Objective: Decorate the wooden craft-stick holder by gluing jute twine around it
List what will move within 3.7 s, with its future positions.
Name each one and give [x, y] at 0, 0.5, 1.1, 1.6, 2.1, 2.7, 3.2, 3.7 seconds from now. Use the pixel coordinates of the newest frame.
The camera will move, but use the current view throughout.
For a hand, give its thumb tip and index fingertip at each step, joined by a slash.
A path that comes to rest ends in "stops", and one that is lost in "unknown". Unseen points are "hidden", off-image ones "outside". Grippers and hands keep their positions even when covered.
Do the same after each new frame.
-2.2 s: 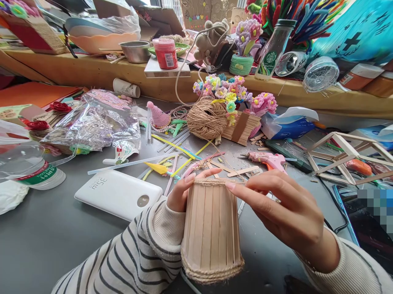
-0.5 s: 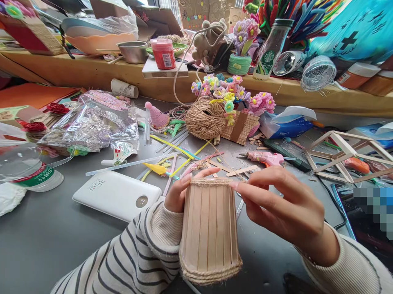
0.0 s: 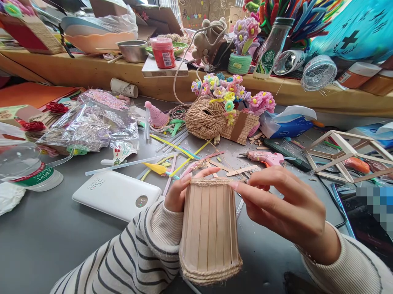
wooden craft-stick holder: [210, 231] [210, 230] [209, 232] [206, 232] [207, 231] [210, 231] [215, 222] [216, 220]
jute twine strand: [231, 184] [230, 184] [232, 184] [235, 179] [234, 190] [233, 186] [237, 184] [249, 202]
left hand: [191, 172]/[220, 169] [191, 172]/[220, 169] [189, 175]/[221, 169] [184, 172]/[221, 169] [180, 188]/[218, 164] [186, 179]/[219, 164] [187, 178]/[219, 167] [184, 182]/[217, 168]
right hand: [248, 192]/[233, 190] [249, 191]/[233, 191] [249, 190]/[237, 189] [244, 182]/[235, 182] [241, 191]/[234, 196] [229, 188]/[234, 200] [233, 187]/[239, 193] [245, 205]/[250, 199]

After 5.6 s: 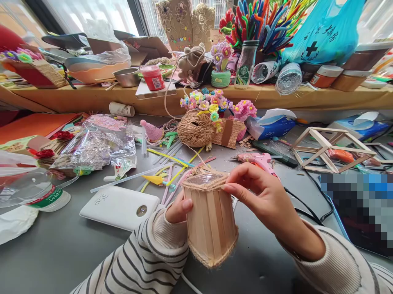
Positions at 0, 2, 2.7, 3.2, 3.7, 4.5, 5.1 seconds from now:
wooden craft-stick holder: [210, 216] [207, 197] [203, 188] [203, 190] [199, 192] stops
jute twine strand: [224, 186] [220, 174] [224, 184] [224, 190] [223, 194] stops
left hand: [194, 197]/[215, 172] [199, 190]/[200, 168] [213, 195]/[190, 166] [209, 205]/[190, 167] [199, 200]/[188, 170] [208, 204]/[189, 169] [208, 204]/[192, 168]
right hand: [220, 185]/[228, 187] [219, 173]/[224, 173] [218, 189]/[223, 188] [217, 191]/[224, 194] [211, 199]/[216, 175] [210, 200]/[211, 177] [211, 200]/[212, 177]

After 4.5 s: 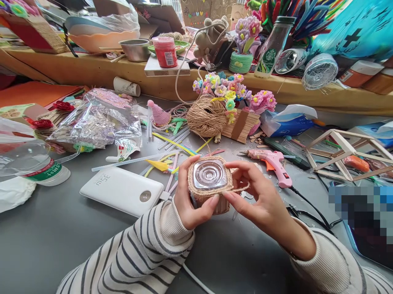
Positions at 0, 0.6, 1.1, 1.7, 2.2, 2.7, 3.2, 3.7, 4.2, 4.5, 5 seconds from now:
jute twine strand: [237, 190] [238, 190] [237, 192] [238, 192] [239, 191] [237, 197] [237, 200] [237, 200] [236, 199] stops
left hand: [218, 197]/[200, 159] [219, 198]/[203, 158] [222, 199]/[201, 158] [224, 201]/[203, 159] [224, 203]/[205, 161] [220, 208]/[201, 158] [222, 216]/[200, 158] [218, 214]/[206, 163] [222, 212]/[208, 161] [223, 210]/[215, 176] [222, 210]/[211, 166]
right hand: [222, 194]/[224, 170] [223, 194]/[226, 170] [222, 197]/[225, 172] [226, 193]/[226, 174] [227, 196]/[225, 175] [225, 207]/[217, 161] [228, 224]/[234, 153] [224, 216]/[225, 163] [222, 214]/[223, 161] [225, 212]/[214, 183] [222, 209]/[217, 174]

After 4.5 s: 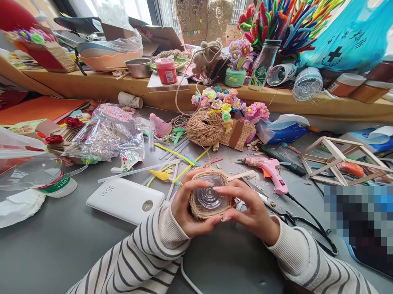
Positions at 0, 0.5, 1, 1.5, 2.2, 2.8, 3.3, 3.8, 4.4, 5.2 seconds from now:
wooden craft-stick holder: [210, 195] [210, 194] [209, 202] [210, 208] [212, 211] [215, 224] [213, 232] [212, 233] [207, 199] [200, 184]
jute twine strand: [233, 206] [233, 205] [223, 197] [224, 197] [226, 196] [229, 194] [232, 186] [232, 183] [226, 186] [226, 193]
left hand: [221, 218]/[213, 186] [220, 218]/[209, 177] [198, 195]/[198, 169] [198, 193]/[204, 175] [196, 198]/[204, 177] [193, 198]/[210, 180] [183, 188]/[214, 182] [184, 177]/[215, 178] [191, 179]/[197, 167] [212, 193]/[192, 166]
right hand: [222, 220]/[213, 192] [220, 218]/[215, 184] [228, 210]/[230, 200] [232, 196]/[235, 202] [230, 194]/[233, 201] [230, 191]/[234, 198] [231, 188]/[237, 196] [231, 183]/[236, 191] [230, 189]/[230, 179] [278, 166]/[278, 168]

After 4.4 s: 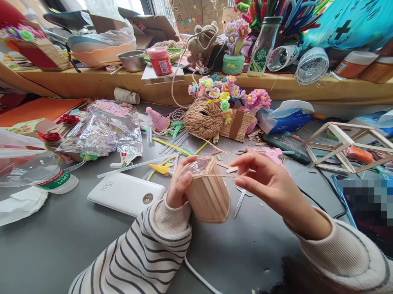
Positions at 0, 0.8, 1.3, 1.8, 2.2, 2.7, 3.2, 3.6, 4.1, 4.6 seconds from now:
wooden craft-stick holder: [206, 189] [199, 175] [199, 175] [198, 185] [195, 181] [187, 172] [188, 173] stops
pink hot glue gun: [270, 154] [270, 154] [274, 155] [286, 127] [258, 139] [250, 147] [247, 150] [245, 151] [248, 151] [250, 151]
jute twine strand: [225, 176] [226, 183] [227, 182] [216, 177] [213, 174] [210, 167] stops
left hand: [188, 170]/[196, 159] [211, 184]/[190, 157] [212, 184]/[188, 157] [199, 180]/[185, 158] [198, 178]/[181, 157] [198, 175]/[169, 156] [197, 178]/[173, 157] stops
right hand: [229, 178]/[228, 168] [280, 155]/[280, 157] [263, 157]/[254, 155] [281, 136]/[290, 144] [253, 152]/[267, 152] [241, 158]/[256, 155] [240, 164]/[256, 160] [240, 163]/[256, 160] [243, 163]/[258, 160] [244, 162]/[258, 161]

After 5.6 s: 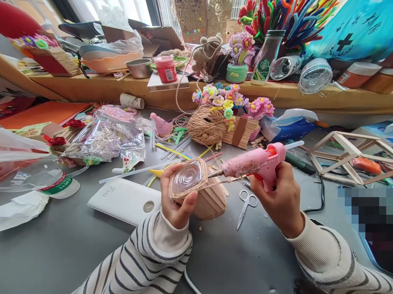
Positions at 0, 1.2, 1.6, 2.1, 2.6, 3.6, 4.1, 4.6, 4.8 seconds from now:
wooden craft-stick holder: [198, 189] [202, 195] [202, 195] [202, 195] [203, 200] [203, 202] [204, 203] [203, 208] [203, 208]
jute twine strand: [216, 184] [217, 183] [218, 184] [217, 184] [216, 188] [213, 190] [211, 188] [207, 189] [208, 189]
left hand: [192, 192]/[179, 167] [183, 191]/[184, 167] [182, 193]/[183, 167] [184, 194]/[185, 167] [181, 194]/[185, 167] [179, 193]/[186, 167] [177, 190]/[186, 168] [167, 189]/[185, 167] [169, 190]/[187, 167]

